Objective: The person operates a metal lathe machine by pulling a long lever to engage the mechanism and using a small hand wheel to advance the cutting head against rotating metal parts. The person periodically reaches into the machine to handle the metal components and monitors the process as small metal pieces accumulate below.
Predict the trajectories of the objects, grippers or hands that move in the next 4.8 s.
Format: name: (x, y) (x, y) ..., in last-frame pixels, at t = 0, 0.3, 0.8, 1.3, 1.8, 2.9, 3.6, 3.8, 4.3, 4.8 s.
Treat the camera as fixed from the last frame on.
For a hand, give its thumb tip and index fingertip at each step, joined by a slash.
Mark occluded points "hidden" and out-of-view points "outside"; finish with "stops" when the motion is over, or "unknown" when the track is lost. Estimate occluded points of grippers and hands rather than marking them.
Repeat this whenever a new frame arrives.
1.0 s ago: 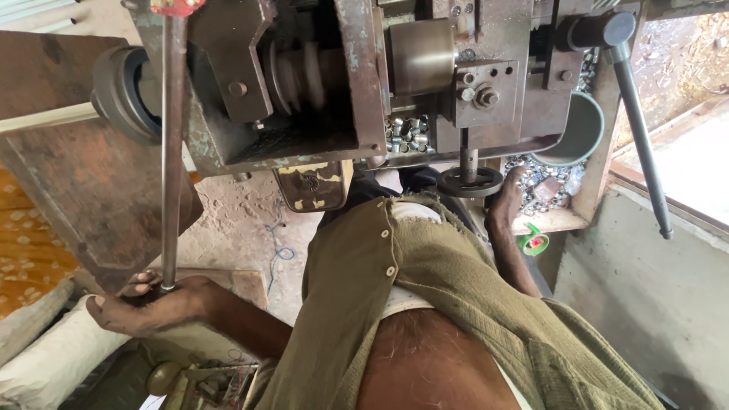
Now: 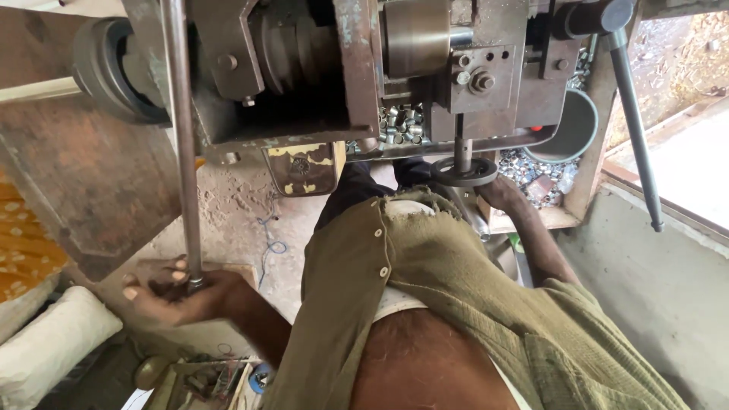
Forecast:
long steel lever: (185, 142) (162, 137) (161, 138) (165, 139) (160, 141) (161, 142) (162, 141) (163, 143) (162, 146) (168, 149)
left hand: (171, 264)/(132, 296) (83, 295)/(87, 274) (80, 294)/(72, 274) (87, 292)/(76, 276) (83, 291)/(73, 271) (82, 300)/(72, 276) (87, 298)/(72, 279) (88, 297)/(72, 281) (100, 301)/(73, 288) (130, 281)/(93, 298)
right hand: (465, 183)/(457, 174) (444, 193)/(441, 183) (483, 174)/(466, 181) (525, 167)/(489, 187) (438, 184)/(440, 179) (476, 189)/(469, 184) (520, 169)/(482, 174) (522, 167)/(484, 174) (435, 189)/(436, 182) (444, 189)/(436, 178)

